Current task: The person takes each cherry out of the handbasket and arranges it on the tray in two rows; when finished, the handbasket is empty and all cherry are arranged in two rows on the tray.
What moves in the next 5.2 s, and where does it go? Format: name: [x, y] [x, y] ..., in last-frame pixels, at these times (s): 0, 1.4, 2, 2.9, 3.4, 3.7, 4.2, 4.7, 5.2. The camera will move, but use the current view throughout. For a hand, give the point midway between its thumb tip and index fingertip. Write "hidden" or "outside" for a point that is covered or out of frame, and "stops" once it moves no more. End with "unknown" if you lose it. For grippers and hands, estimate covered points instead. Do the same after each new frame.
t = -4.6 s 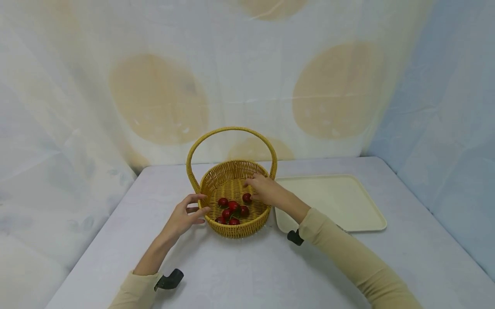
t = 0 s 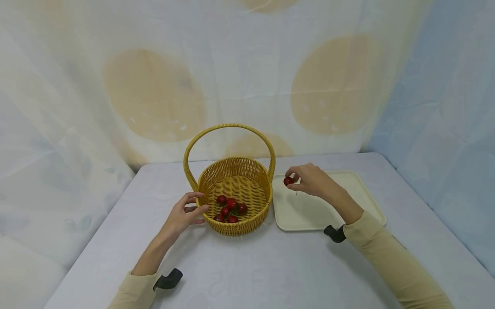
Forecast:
right hand: [288, 183] [285, 181] [284, 181] [287, 175] [281, 175] [276, 182] [260, 190] [246, 196] [243, 201]

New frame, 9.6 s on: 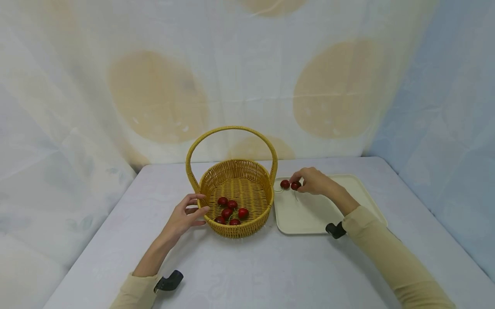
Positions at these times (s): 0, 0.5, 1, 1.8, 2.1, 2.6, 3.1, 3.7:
right hand: [296, 187] [296, 185] [295, 185] [296, 182] [296, 178] [281, 186] [266, 195] [247, 205]

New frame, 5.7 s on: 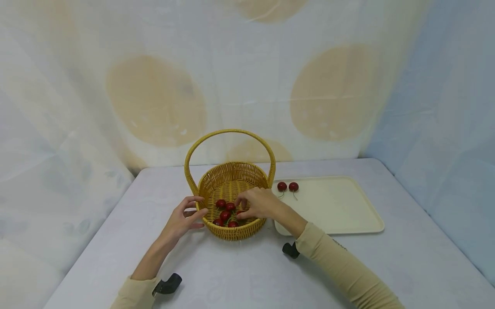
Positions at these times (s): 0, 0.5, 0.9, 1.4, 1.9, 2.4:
bright red cherry: [240, 214] [239, 212] [239, 213] [240, 213] [239, 208] [243, 199]
right hand: [238, 212] [239, 212] [239, 213] [240, 215] [239, 210] [242, 202]

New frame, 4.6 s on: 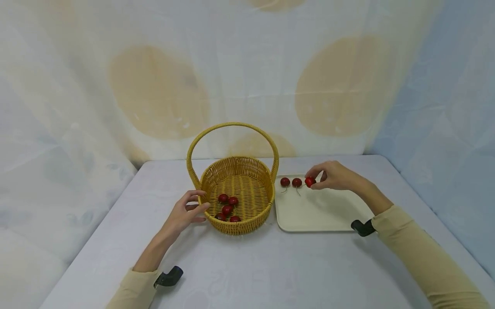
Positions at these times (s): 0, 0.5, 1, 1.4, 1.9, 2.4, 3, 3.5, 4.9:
right hand: [310, 184] [311, 186] [308, 184] [307, 182] [307, 179] [305, 177] [292, 185] [281, 187] [244, 197]

